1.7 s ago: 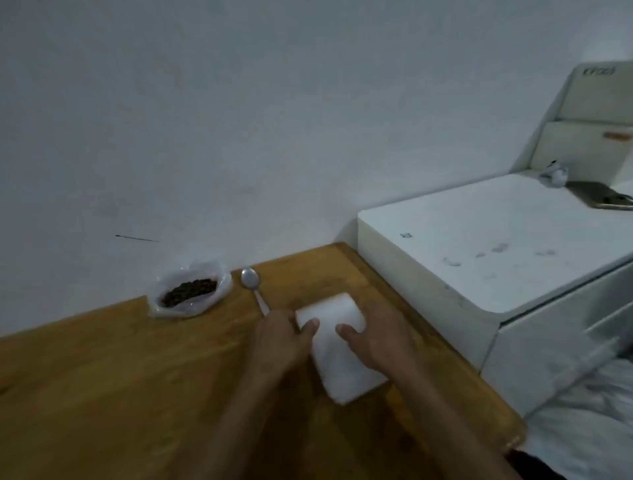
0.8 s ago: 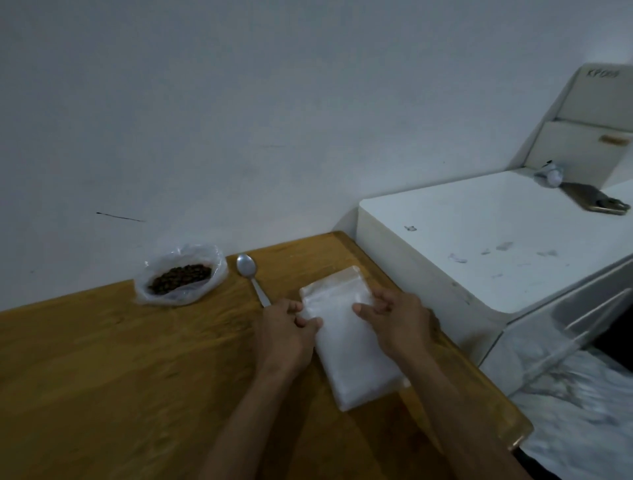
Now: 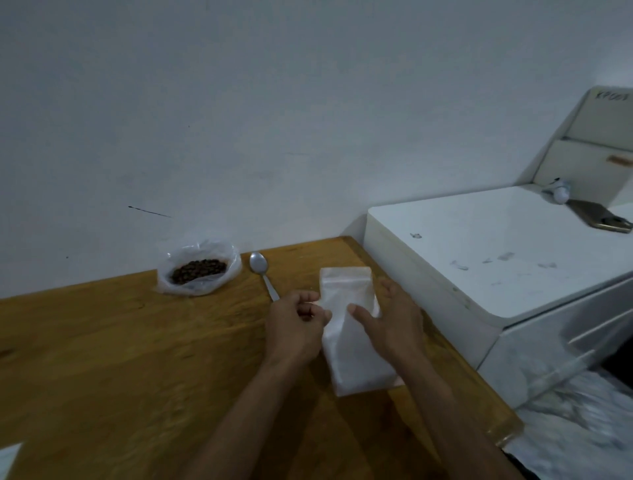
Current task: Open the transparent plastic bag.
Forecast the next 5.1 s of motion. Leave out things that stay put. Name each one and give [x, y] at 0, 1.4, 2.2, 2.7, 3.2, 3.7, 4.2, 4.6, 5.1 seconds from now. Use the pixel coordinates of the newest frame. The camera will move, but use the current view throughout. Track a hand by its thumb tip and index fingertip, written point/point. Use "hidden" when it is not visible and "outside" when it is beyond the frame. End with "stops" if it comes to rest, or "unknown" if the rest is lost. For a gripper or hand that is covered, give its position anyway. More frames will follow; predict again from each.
transparent zip bag: [353, 327] [141, 282] [130, 298] [126, 305] [127, 329] [109, 312] [89, 317] [96, 324] [110, 335]
left hand: [327, 309]/[318, 291] [136, 239]/[155, 262] [125, 266]/[133, 290] [122, 265]/[136, 298] [128, 303]/[113, 321] [150, 355]/[126, 256] [143, 338]/[120, 277] [147, 332]/[127, 276] [168, 320]/[136, 284]
right hand: [347, 302]/[380, 277] [157, 253]/[143, 253] [141, 273]/[126, 277] [132, 284]/[123, 293] [140, 292]/[136, 282] [135, 290]/[137, 281] [111, 320]/[102, 291] [125, 301]/[119, 288] [263, 271]/[270, 273]

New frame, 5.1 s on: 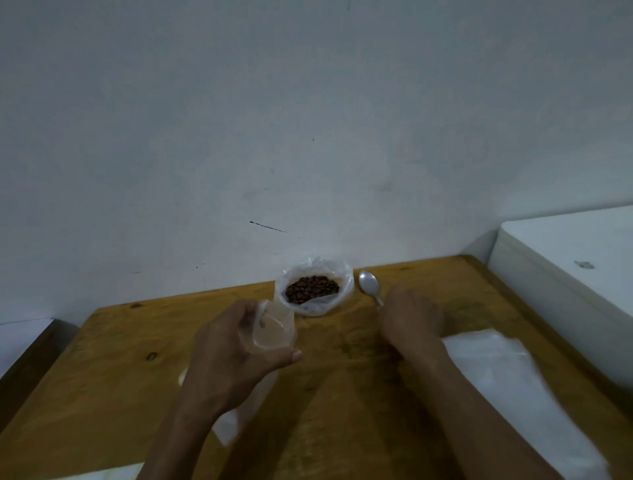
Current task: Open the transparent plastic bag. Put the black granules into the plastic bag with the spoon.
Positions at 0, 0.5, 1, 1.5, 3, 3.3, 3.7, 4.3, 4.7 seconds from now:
transparent zip bag: [249, 366] [245, 363] [247, 354] [246, 354] [256, 351] stops
metal spoon: [380, 300] [361, 255] [355, 259] [349, 284] [346, 284] [352, 280] [339, 267] [346, 267] [348, 288]
left hand: [303, 357]/[269, 311] [295, 348]/[260, 305] [299, 333]/[262, 292] [299, 334]/[262, 293] [302, 324]/[271, 300] [303, 325]/[273, 299] [304, 323]/[273, 291] [300, 324]/[264, 288] [304, 325]/[271, 295]
right hand: [384, 298]/[389, 300] [374, 260]/[366, 259] [364, 244]/[353, 255] [358, 274]/[350, 284] [358, 275]/[347, 292] [367, 272]/[358, 282] [358, 254]/[348, 263] [355, 260]/[350, 262] [361, 276]/[350, 293]

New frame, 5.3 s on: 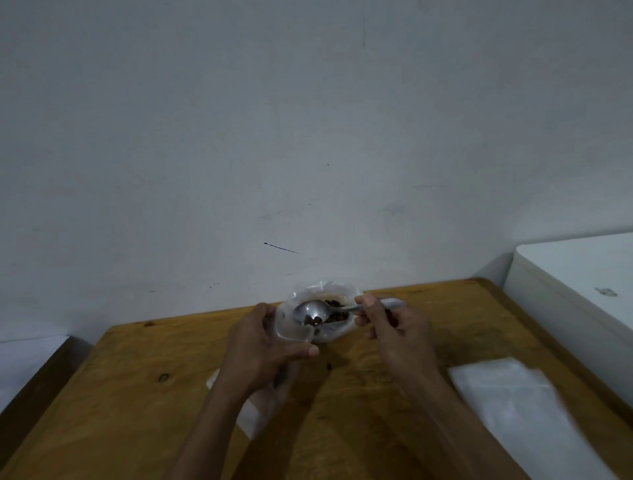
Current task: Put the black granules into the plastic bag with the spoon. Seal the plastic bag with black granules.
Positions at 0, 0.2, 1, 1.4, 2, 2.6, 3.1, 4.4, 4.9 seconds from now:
transparent zip bag: [268, 376] [266, 376] [261, 371] [241, 356] [247, 338] [235, 370] [232, 428] outside outside
metal spoon: [348, 309] [346, 309] [353, 306] [357, 312] [364, 315] stops
left hand: [317, 353]/[286, 316] [314, 352]/[282, 313] [298, 345]/[264, 312] [265, 329]/[234, 302] [218, 300]/[227, 285] [214, 325]/[228, 312] [229, 354]/[240, 348] [214, 444]/[193, 463] [218, 434]/[196, 431]
right hand: [370, 295]/[357, 305] [366, 299]/[353, 310] [361, 295]/[358, 305] [372, 316]/[402, 291] [274, 313]/[266, 323] [258, 313]/[258, 297] [245, 347]/[256, 322] [259, 440]/[268, 450] [253, 436]/[268, 417]

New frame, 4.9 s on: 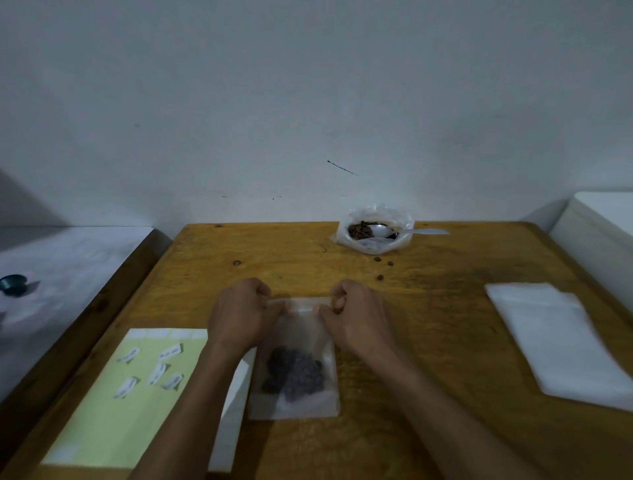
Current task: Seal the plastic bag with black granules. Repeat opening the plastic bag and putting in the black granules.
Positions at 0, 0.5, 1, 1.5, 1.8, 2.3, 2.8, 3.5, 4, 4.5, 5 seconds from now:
transparent zip bag: [560, 342] [560, 342] [525, 342] [527, 316] [432, 304] [338, 281] [327, 271] [344, 244] [342, 245] [349, 256] [337, 242]
left hand: [289, 299]/[270, 296] [439, 285]/[419, 281] [526, 309]/[504, 309] [529, 263]/[520, 265] [449, 252]/[449, 264] [358, 237]/[347, 223] [351, 227]/[336, 205] [346, 204]/[353, 231] [346, 216]/[352, 234] [346, 234]/[346, 249] [383, 280]/[346, 184]
right hand: [317, 304]/[328, 294] [490, 277]/[499, 272] [557, 311]/[586, 298] [580, 263]/[571, 265] [491, 235]/[486, 239] [378, 233]/[369, 238] [367, 226]/[360, 234] [354, 214]/[349, 217] [367, 216]/[364, 231] [380, 212]/[373, 224] [371, 228]/[355, 209]

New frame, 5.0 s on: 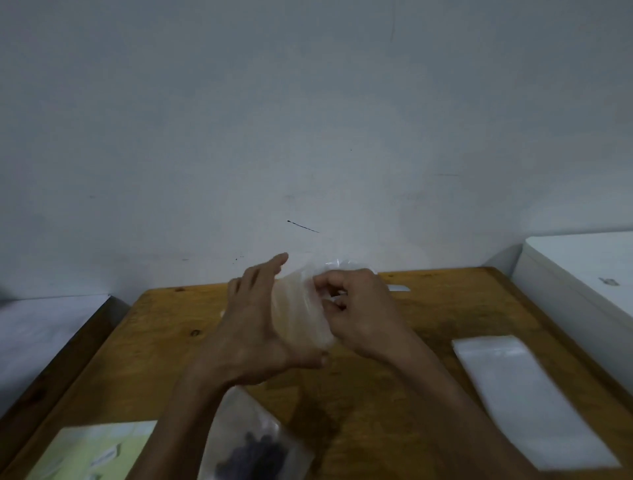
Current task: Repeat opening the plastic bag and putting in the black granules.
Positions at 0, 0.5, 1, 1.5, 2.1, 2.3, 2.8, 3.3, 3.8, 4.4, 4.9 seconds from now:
transparent zip bag: [292, 312] [298, 315] [296, 322] [302, 320] [281, 318] [288, 317] [292, 321] [294, 323] stops
metal spoon: [392, 288] [392, 288] [392, 288] [383, 287] [374, 287] [371, 279] [365, 283] [372, 285] [373, 265] [353, 255] [354, 286]
left hand: [332, 362]/[294, 256] [351, 337]/[320, 260] [353, 348]/[322, 268] [361, 330]/[326, 268] [340, 313]/[297, 267] [344, 310]/[301, 268] [344, 315]/[311, 271] [346, 316]/[313, 273] [348, 310]/[309, 271] [343, 303]/[304, 271] [345, 309]/[306, 274]
right hand: [323, 298]/[307, 278] [317, 303]/[322, 278] [313, 309]/[317, 281] [334, 307]/[328, 280] [384, 285]/[387, 291] [373, 268]/[372, 271] [365, 287]/[361, 282] [393, 279]/[380, 287] [401, 257]/[392, 261] [373, 250]/[364, 247] [359, 294]/[355, 285]

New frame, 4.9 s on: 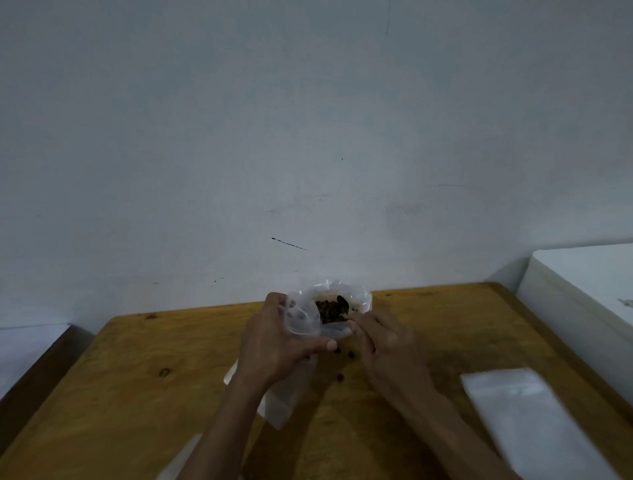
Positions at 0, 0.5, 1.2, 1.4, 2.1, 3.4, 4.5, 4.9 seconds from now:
transparent zip bag: [283, 364] [283, 366] [284, 367] [283, 369] [278, 368] [286, 364] [279, 341] [285, 342]
metal spoon: [348, 316] [361, 315] [361, 304] [358, 303] [357, 316] [338, 290] hidden hidden
left hand: [339, 345]/[293, 301] [336, 347]/[295, 302] [339, 351]/[297, 299] [338, 350]/[295, 300] [331, 348]/[292, 303] [334, 339]/[283, 297] [262, 302]/[261, 275] [225, 302]/[250, 295]
right hand: [354, 325]/[350, 314] [383, 307]/[371, 312] [394, 292]/[380, 295] [392, 297]/[377, 296] [374, 307]/[361, 313] [366, 280]/[355, 279] [302, 308]/[291, 298] [318, 300]/[308, 286]

